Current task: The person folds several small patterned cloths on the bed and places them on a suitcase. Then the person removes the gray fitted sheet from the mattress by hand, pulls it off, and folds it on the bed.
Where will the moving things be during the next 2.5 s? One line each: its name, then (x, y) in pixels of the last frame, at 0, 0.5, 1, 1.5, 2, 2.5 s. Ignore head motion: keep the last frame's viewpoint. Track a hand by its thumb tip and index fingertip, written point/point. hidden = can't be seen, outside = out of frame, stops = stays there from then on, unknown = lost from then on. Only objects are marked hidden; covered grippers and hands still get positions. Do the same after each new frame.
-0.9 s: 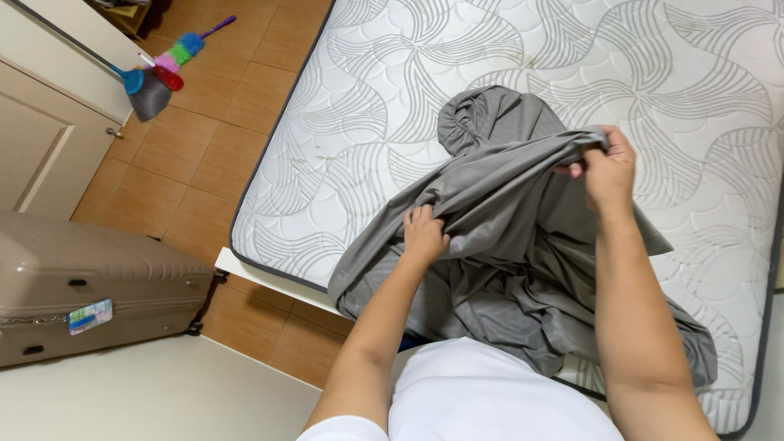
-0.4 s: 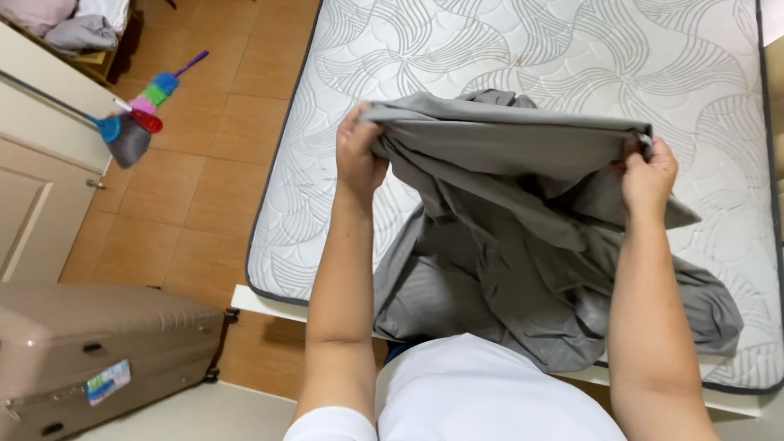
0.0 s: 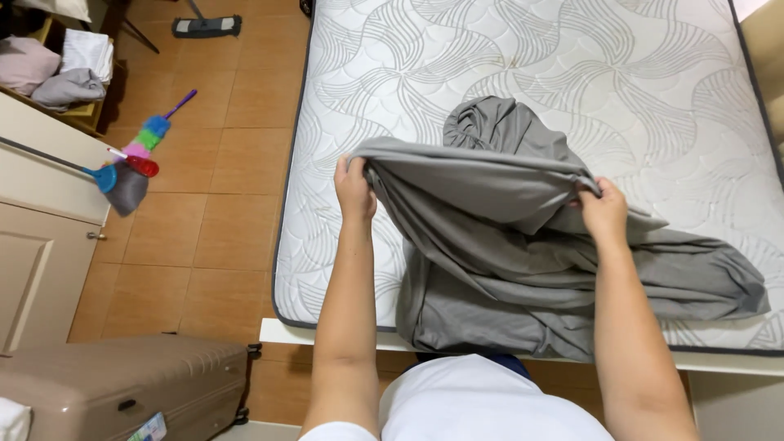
gray fitted sheet: (514, 227) (511, 241) (473, 233) (419, 234) (426, 225) (405, 208)
left hand: (365, 155)/(366, 155) (388, 227)/(384, 236) (335, 203)/(344, 219) (322, 275)/(321, 280) (325, 269)/(328, 274) (304, 267)/(307, 273)
right hand: (582, 181)/(580, 182) (562, 193)/(565, 189) (491, 192)/(498, 185) (389, 246)/(394, 239) (414, 238)/(414, 227) (355, 220)/(353, 214)

